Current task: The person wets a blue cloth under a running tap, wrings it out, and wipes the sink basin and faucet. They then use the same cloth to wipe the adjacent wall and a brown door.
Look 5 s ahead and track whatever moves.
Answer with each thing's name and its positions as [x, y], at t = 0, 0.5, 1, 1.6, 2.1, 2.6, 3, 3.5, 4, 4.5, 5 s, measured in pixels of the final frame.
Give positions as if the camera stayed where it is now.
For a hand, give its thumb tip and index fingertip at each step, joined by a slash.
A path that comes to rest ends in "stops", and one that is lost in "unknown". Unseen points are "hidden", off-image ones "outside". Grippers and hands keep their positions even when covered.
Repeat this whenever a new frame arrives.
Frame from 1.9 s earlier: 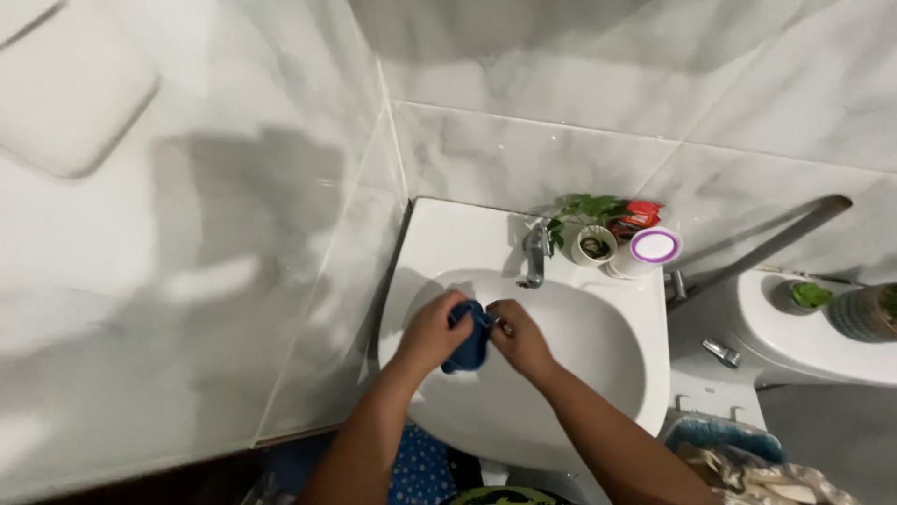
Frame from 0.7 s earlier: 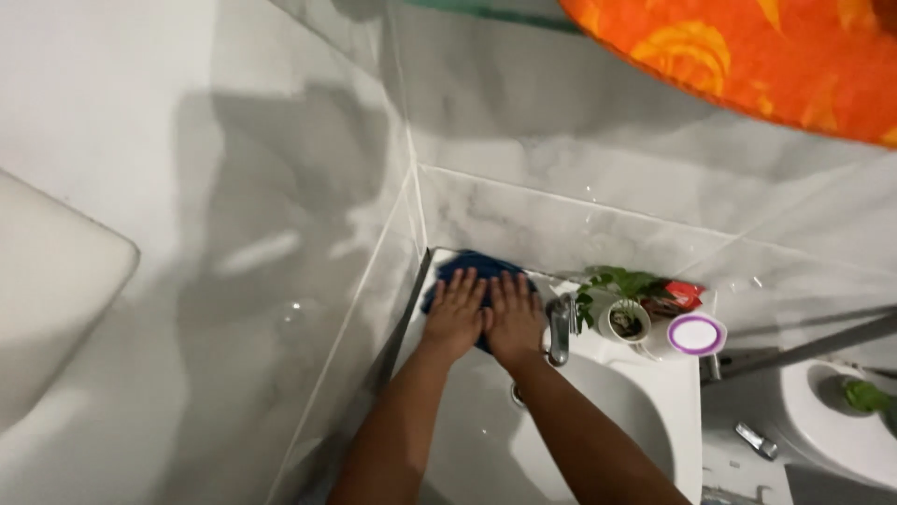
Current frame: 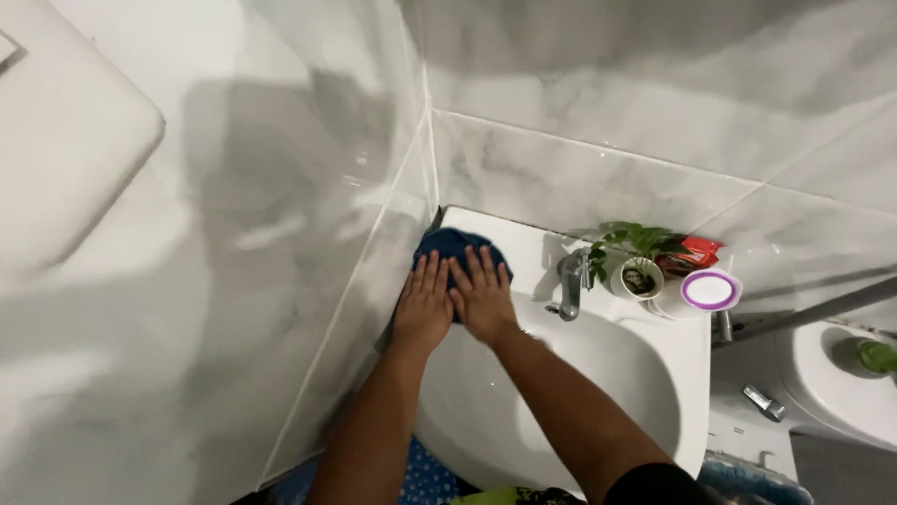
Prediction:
blue cloth: [457, 267] [394, 319] [373, 360] [385, 382] [441, 435] [468, 395] [466, 396] [496, 394] [525, 395] [516, 390] [508, 391]
chrome faucet handle: [582, 269] [582, 269] [582, 269] [582, 269] [582, 269] [582, 269] [582, 269] [582, 269] [567, 330] [563, 334] [559, 339]
left hand: [445, 296]/[447, 261] [390, 359]/[385, 320] [389, 387]/[380, 362] [400, 405]/[389, 373] [453, 454]/[433, 418] [457, 411]/[462, 381] [455, 399]/[474, 369] [488, 405]/[476, 378] [523, 387]/[514, 372] [518, 376]/[514, 362] [509, 377]/[502, 359]
right hand: [453, 293]/[451, 261] [400, 358]/[390, 317] [402, 385]/[389, 348] [387, 415]/[395, 371] [436, 436]/[433, 428] [458, 421]/[465, 386] [463, 412]/[480, 376] [552, 387]/[552, 371] [546, 334]/[557, 309] [541, 336]/[547, 307] [532, 340]/[547, 307]

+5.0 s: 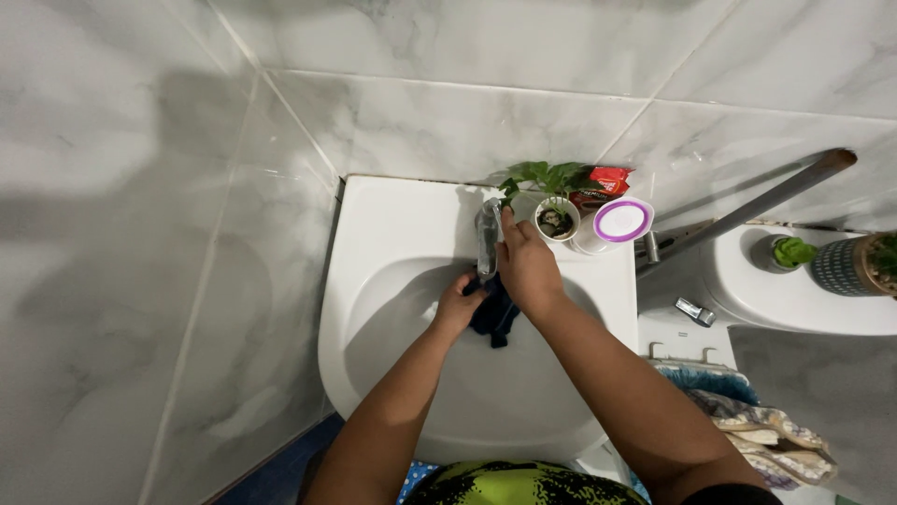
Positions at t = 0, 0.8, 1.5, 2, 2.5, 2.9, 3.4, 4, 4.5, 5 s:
blue cloth: [493, 309] [471, 314] [476, 331] [484, 330] [477, 371] [494, 359] [508, 329] [504, 327] [499, 355] [510, 347]
chrome faucet handle: [499, 222] [526, 237] [526, 237] [526, 237] [526, 237] [526, 237] [526, 237] [552, 243] [513, 285] [513, 285]
left hand: [490, 295]/[481, 279] [448, 297]/[467, 305] [443, 294]/[434, 303] [491, 320]/[468, 291] [491, 363]/[499, 348] [504, 350]/[512, 359] [486, 295]/[511, 309] [488, 295]/[517, 306] [478, 337]/[472, 331] [498, 323]/[498, 308]
right hand: [499, 248]/[507, 209] [446, 331]/[453, 325] [488, 297]/[480, 307] [496, 294]/[484, 295] [450, 389]/[449, 384] [456, 408]/[443, 392] [512, 304]/[555, 247] [505, 294]/[527, 234] [528, 323]/[527, 309] [517, 345]/[536, 327]

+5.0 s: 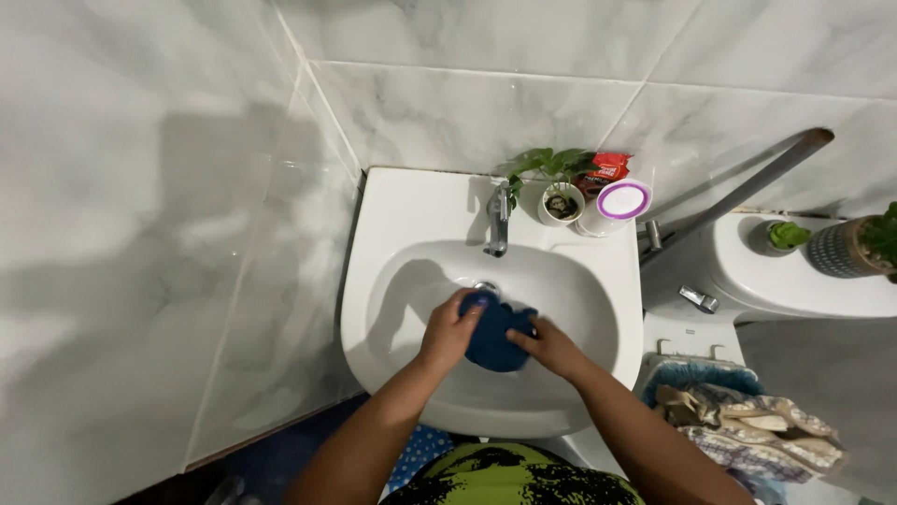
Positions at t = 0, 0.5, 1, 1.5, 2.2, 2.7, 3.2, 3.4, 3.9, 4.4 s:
blue cloth: [496, 334] [506, 311] [487, 317] [526, 321] [557, 289] [484, 306] [496, 312] [505, 325] [541, 341] [525, 342]
left hand: [483, 308]/[483, 296] [491, 308]/[513, 282] [464, 298]/[477, 266] [489, 302]/[491, 292] [410, 311]/[412, 303] [448, 276]/[450, 281] [472, 301]/[483, 297] [496, 304]/[490, 295] [524, 326]/[528, 317] [521, 323]/[522, 317]
right hand: [503, 332]/[522, 318] [505, 335]/[511, 298] [517, 334]/[511, 305] [562, 276]/[553, 266] [661, 241]/[657, 218] [525, 310]/[516, 292] [498, 339]/[514, 324] [508, 330]/[523, 328] [559, 301]/[556, 305] [536, 320]/[529, 305]

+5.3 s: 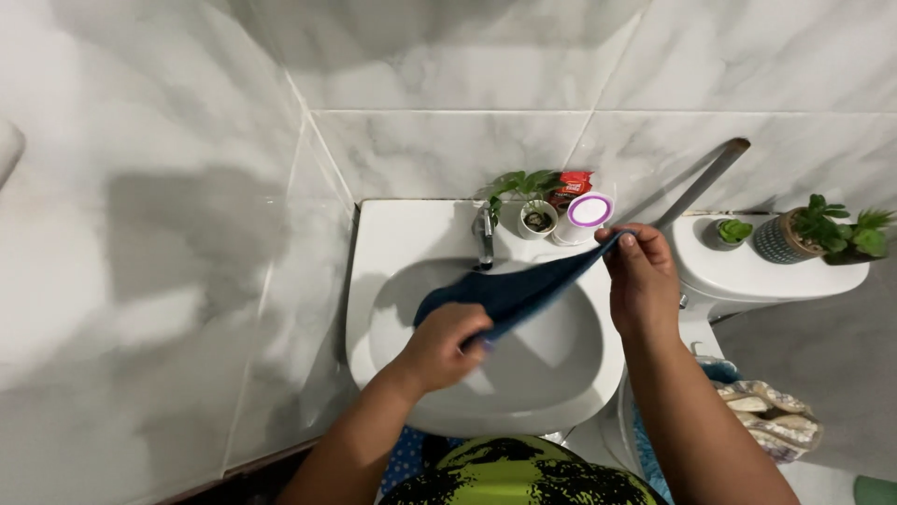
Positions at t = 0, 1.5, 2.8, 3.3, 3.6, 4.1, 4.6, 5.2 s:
blue cloth: [512, 295] [502, 305] [464, 339] [456, 326] [452, 311] [453, 373] [444, 374] [473, 416]
left hand: [480, 342]/[483, 321] [435, 309]/[443, 296] [425, 369]/[429, 348] [405, 339]/[409, 335] [399, 311]/[402, 299] [400, 381]/[407, 383] [411, 385]/[426, 372] [462, 420]/[452, 415]
right hand: [621, 235]/[622, 230] [607, 239]/[607, 233] [506, 347]/[506, 326] [508, 334]/[505, 328] [510, 305]/[505, 295] [505, 380]/[494, 366] [490, 381]/[461, 366] [472, 411]/[491, 404]

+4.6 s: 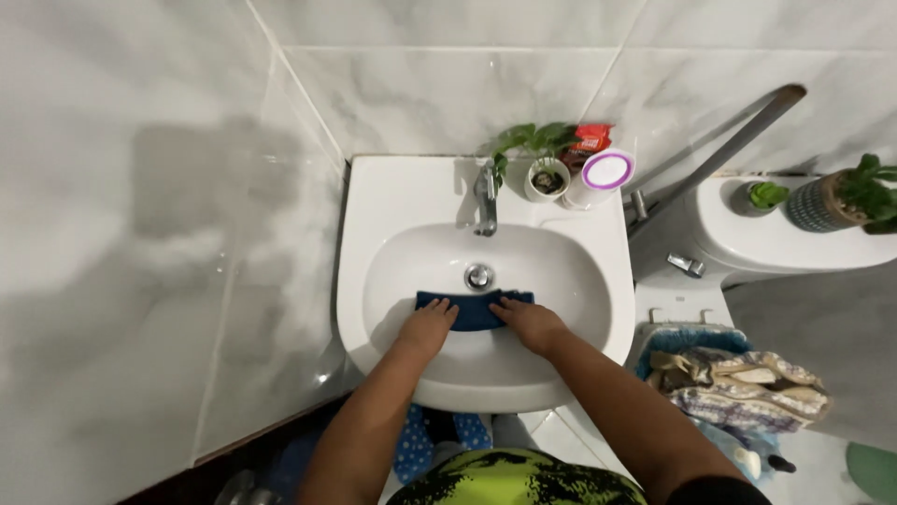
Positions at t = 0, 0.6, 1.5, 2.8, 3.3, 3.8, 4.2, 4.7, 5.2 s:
blue cloth: [475, 309] [502, 354] [527, 353] [509, 366] [508, 348] [531, 349] [527, 357] [490, 356] [517, 366]
left hand: [442, 318]/[458, 305] [490, 359]/[481, 352] [520, 365]/[520, 332] [511, 374]/[497, 335] [511, 354]/[506, 314] [531, 353]/[519, 332] [528, 363]/[516, 338] [485, 363]/[483, 335] [512, 376]/[513, 340]
right hand: [522, 319]/[493, 303] [501, 350]/[522, 343] [533, 364]/[527, 333] [494, 393]/[506, 364] [508, 363]/[506, 338] [541, 345]/[536, 327] [536, 368]/[520, 337] [492, 367]/[488, 334] [526, 375]/[517, 343]

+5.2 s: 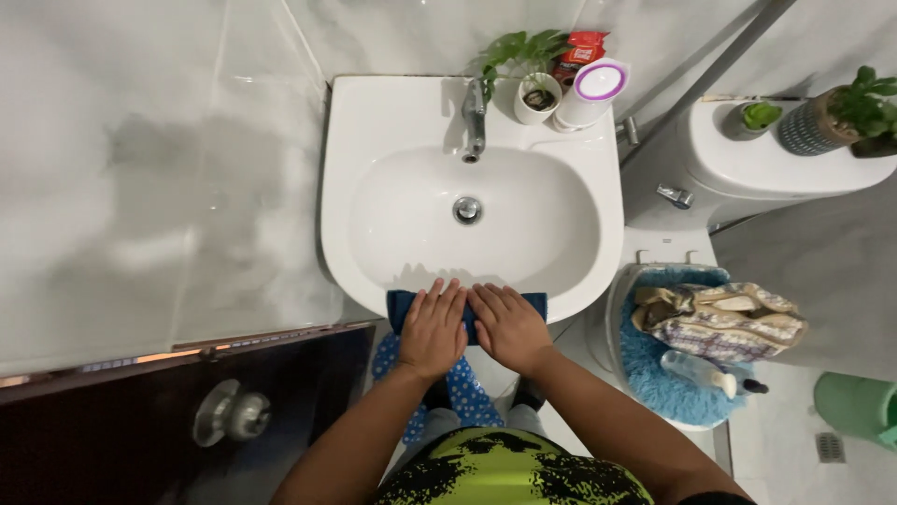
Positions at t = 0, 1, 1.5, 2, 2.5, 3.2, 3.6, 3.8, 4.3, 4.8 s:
blue cloth: [467, 313] [519, 334] [524, 342] [522, 339] [554, 329] [550, 327] [556, 324] [553, 315] [555, 327] [523, 333]
left hand: [463, 324]/[466, 288] [524, 351]/[512, 319] [532, 357]/[520, 326] [524, 349]/[514, 322] [569, 349]/[551, 318] [585, 345]/[560, 307] [599, 334]/[560, 297] [593, 326]/[554, 291] [590, 354]/[566, 312] [522, 357]/[522, 333]
right hand: [474, 322]/[467, 289] [528, 351]/[524, 325] [534, 348]/[523, 325] [532, 347]/[522, 322] [570, 341]/[551, 317] [565, 306]/[555, 275] [566, 295]/[546, 269] [561, 288]/[540, 265] [570, 312]/[560, 283] [543, 338]/[531, 326]

